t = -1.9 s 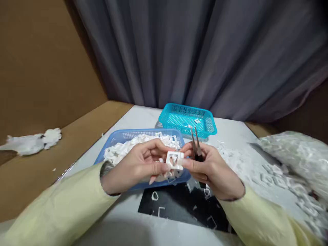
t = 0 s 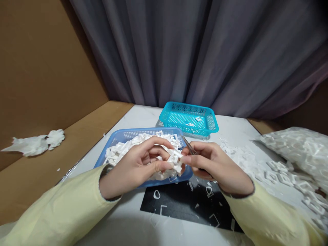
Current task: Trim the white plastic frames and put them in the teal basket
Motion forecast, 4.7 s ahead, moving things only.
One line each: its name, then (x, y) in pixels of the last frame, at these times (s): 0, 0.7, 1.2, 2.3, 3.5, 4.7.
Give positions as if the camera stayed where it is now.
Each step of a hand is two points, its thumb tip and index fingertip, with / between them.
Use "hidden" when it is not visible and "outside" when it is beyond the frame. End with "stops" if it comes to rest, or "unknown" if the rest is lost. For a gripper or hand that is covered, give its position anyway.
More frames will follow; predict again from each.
white plastic frame: (175, 160) (174, 156) (174, 157) (173, 159) (172, 155) (170, 165)
black-handled metal tweezers: (193, 152) (190, 152) (190, 153) (190, 152) (188, 156) (189, 167)
left hand: (172, 164)/(173, 150) (168, 157)/(174, 150) (167, 159)/(173, 150) (174, 153)/(173, 154) (173, 157)/(169, 160) (176, 157)/(171, 168)
right hand: (181, 158)/(182, 161) (180, 161)/(180, 165) (179, 164)/(180, 167) (181, 158)/(180, 172) (176, 164)/(180, 167) (180, 169)/(172, 162)

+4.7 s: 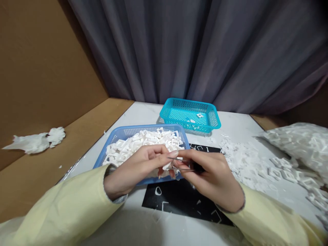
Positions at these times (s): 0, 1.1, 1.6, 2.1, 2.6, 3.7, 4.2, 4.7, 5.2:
white plastic frame: (171, 163) (168, 156) (168, 157) (163, 154) (170, 158) (172, 165) (171, 162) (175, 168) (179, 171)
black-handled metal tweezers: (191, 165) (183, 154) (181, 156) (205, 142) (185, 157) (205, 138) (192, 168) (191, 176) (190, 179)
left hand: (177, 154)/(172, 165) (169, 147)/(175, 160) (169, 149)/(173, 161) (166, 146)/(171, 157) (171, 148)/(168, 167) (176, 154)/(177, 176) (174, 153)/(169, 171) (177, 163)/(178, 175) (180, 170)/(183, 178)
right hand: (182, 166)/(173, 159) (193, 159)/(184, 146) (190, 161)/(185, 151) (215, 146)/(212, 143) (192, 162)/(189, 154) (207, 140)/(211, 140) (197, 169)/(200, 171) (196, 176)/(204, 182) (199, 180)/(205, 190)

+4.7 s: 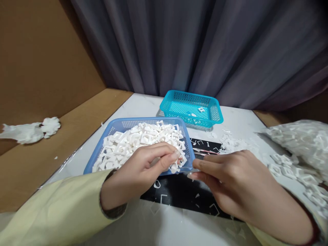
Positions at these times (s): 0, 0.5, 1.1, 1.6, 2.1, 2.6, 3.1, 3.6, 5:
white plastic frame: (176, 163) (179, 166) (174, 150) (174, 153) (178, 159) (179, 159) (179, 158) (177, 152) (170, 154)
black-handled metal tweezers: (192, 171) (190, 174) (196, 169) (194, 167) (194, 169) (193, 168) (192, 168) (192, 179) (202, 167)
left hand: (178, 157)/(179, 170) (180, 164)/(183, 173) (175, 146)/(172, 169) (175, 147)/(175, 172) (179, 155)/(176, 171) (176, 157)/(182, 159) (177, 157)/(183, 159) (177, 147)/(182, 152) (173, 146)/(164, 159)
right hand: (197, 171)/(206, 178) (200, 176)/(206, 185) (205, 170)/(210, 178) (203, 169)/(206, 175) (201, 172)/(207, 181) (208, 177)/(209, 181) (213, 178)/(207, 179) (207, 188)/(204, 191) (213, 177)/(200, 170)

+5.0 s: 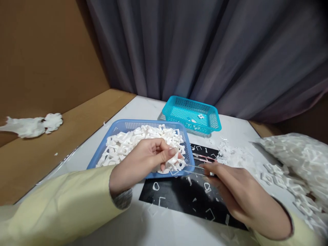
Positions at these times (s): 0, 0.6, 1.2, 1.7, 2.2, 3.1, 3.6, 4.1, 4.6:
white plastic frame: (174, 156) (174, 161) (173, 160) (172, 160) (171, 157) (175, 164) (170, 154) (175, 156) (186, 163)
black-handled metal tweezers: (202, 170) (193, 171) (192, 173) (192, 171) (189, 180) (189, 171) (182, 204) (203, 189) (212, 194)
left hand: (178, 149)/(168, 160) (179, 154)/(167, 163) (178, 152)/(167, 162) (178, 153)/(166, 162) (177, 150)/(166, 161) (181, 160)/(169, 167) (176, 148)/(165, 158) (177, 146)/(168, 158) (185, 157)/(180, 168)
right hand: (212, 180)/(201, 173) (206, 180)/(198, 182) (212, 184)/(203, 189) (209, 180)/(197, 183) (209, 189)/(199, 195) (217, 183)/(210, 189) (208, 206)/(200, 210) (208, 192)/(207, 191) (187, 171)/(186, 153)

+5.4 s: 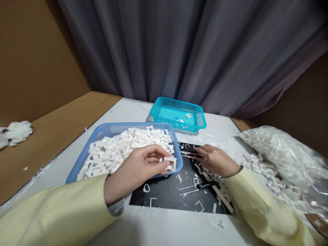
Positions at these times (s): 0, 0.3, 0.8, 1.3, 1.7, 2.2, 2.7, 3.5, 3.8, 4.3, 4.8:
white plastic frame: (170, 164) (168, 164) (168, 165) (167, 162) (168, 165) (169, 169) (169, 170) (168, 170) (169, 171) (169, 172) (169, 175)
red-handled snips: (193, 155) (190, 152) (200, 147) (202, 154) (186, 168) (183, 166) (182, 166) (184, 166) (184, 166) (183, 167) (182, 169)
left hand: (173, 161)/(171, 160) (173, 164)/(170, 160) (173, 165)/(175, 159) (172, 163)/(174, 157) (173, 167)/(176, 161) (173, 168)/(176, 163) (173, 169)/(176, 164) (171, 168)/(175, 164) (171, 169)/(176, 165) (173, 169)/(176, 166) (175, 171)/(177, 169)
right hand: (197, 159)/(195, 152) (192, 159)/(190, 152) (197, 151)/(196, 146) (205, 163)/(196, 143) (192, 175)/(184, 153) (190, 172)/(183, 157) (189, 174)/(183, 158) (192, 173)/(184, 157) (191, 172)/(185, 158) (192, 174)/(185, 160) (192, 178)/(184, 160)

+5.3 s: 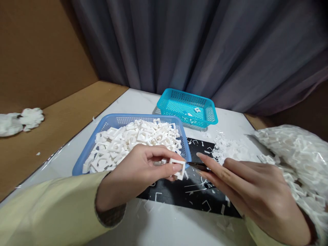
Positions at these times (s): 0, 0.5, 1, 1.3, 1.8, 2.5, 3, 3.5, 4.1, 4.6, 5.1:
red-handled snips: (200, 165) (196, 167) (195, 167) (194, 167) (194, 167) (194, 168) (193, 169) stops
left hand: (182, 165)/(186, 163) (184, 167)/(186, 164) (184, 166)/(186, 163) (184, 166)/(186, 163) (184, 167)/(187, 164) (184, 169)/(186, 166) (185, 170)/(187, 166) (185, 170)/(186, 165) (185, 170)/(187, 167) (186, 173)/(188, 169) (186, 170)/(188, 167)
right hand: (210, 178)/(200, 157) (208, 181)/(199, 160) (205, 180)/(197, 159) (204, 179)/(197, 159) (205, 180)/(197, 159) (206, 182)/(197, 161) (207, 182)/(196, 160) (205, 183)/(195, 161) (210, 186)/(196, 161) (208, 186)/(194, 162) (207, 185)/(195, 161)

